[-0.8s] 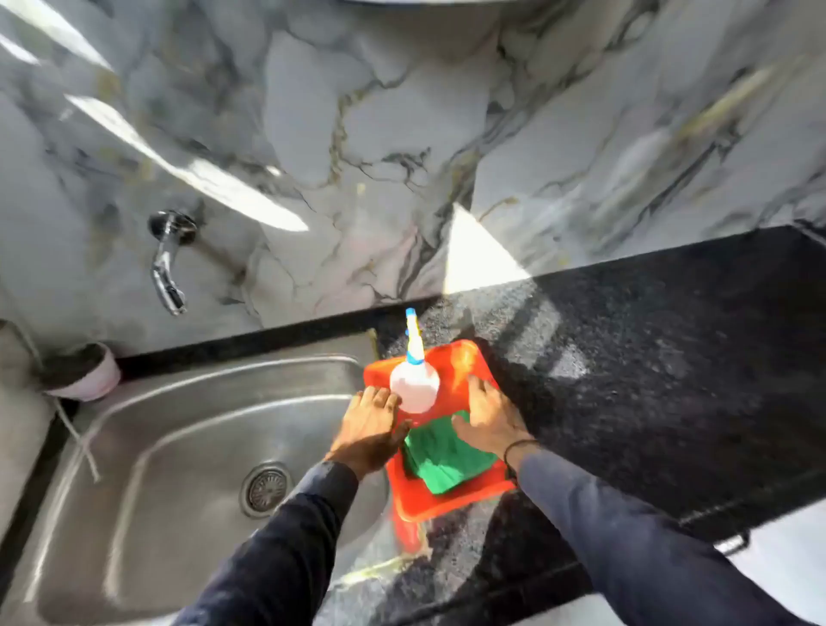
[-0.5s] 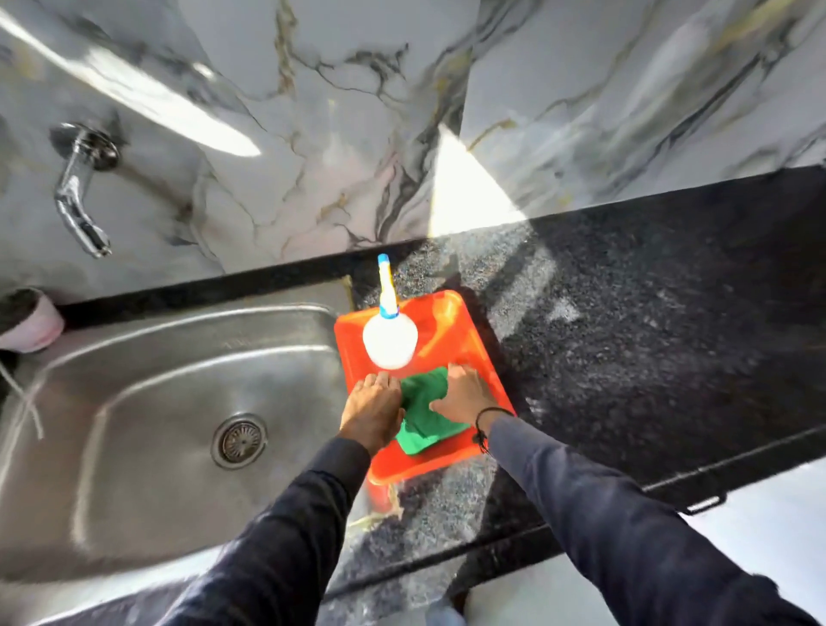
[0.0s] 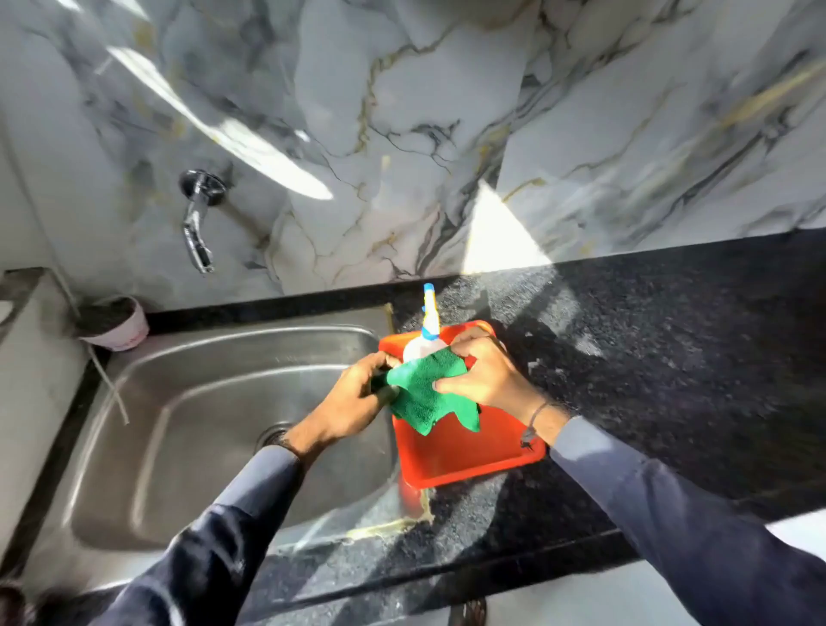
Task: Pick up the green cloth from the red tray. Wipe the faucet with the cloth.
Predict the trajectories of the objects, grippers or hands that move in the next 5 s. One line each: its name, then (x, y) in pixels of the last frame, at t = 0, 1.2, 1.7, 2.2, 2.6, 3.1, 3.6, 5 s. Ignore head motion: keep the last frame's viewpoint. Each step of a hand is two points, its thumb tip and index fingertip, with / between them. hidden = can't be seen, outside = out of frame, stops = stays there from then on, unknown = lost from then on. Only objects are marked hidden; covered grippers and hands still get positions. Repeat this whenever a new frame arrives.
green cloth: (430, 391) (176, 177) (192, 186) (195, 208) (151, 175) (178, 201) (174, 196) (178, 228)
left hand: (384, 394)/(391, 383) (109, 100)/(120, 56) (105, 96)/(117, 52) (110, 99)/(118, 52) (109, 99)/(117, 51) (111, 100)/(117, 52) (106, 95)/(119, 51) (112, 98)/(117, 49)
right hand: (438, 389)/(448, 377) (147, 205)/(158, 203) (211, 183)/(225, 189) (217, 195)/(215, 196) (146, 196)/(183, 196) (175, 193)/(219, 199) (180, 177)/(174, 191) (165, 234)/(211, 230)

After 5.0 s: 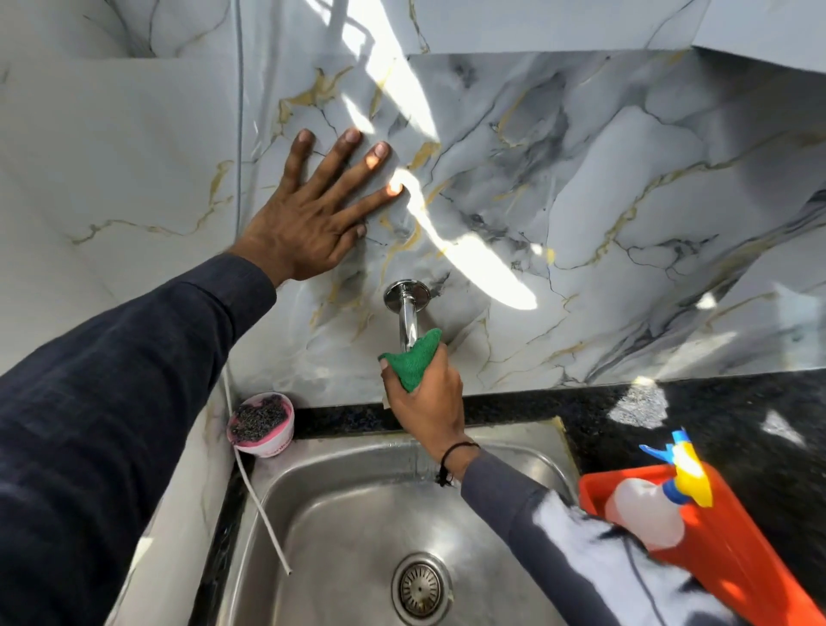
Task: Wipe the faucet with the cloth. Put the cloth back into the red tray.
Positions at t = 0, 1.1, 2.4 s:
green cloth: (413, 359) (414, 367) outside
left hand: (363, 214)/(392, 168) (361, 217)/(391, 172) (670, 618)/(668, 609)
right hand: (384, 358)/(421, 350) (384, 370)/(414, 360) (722, 591)/(703, 568)

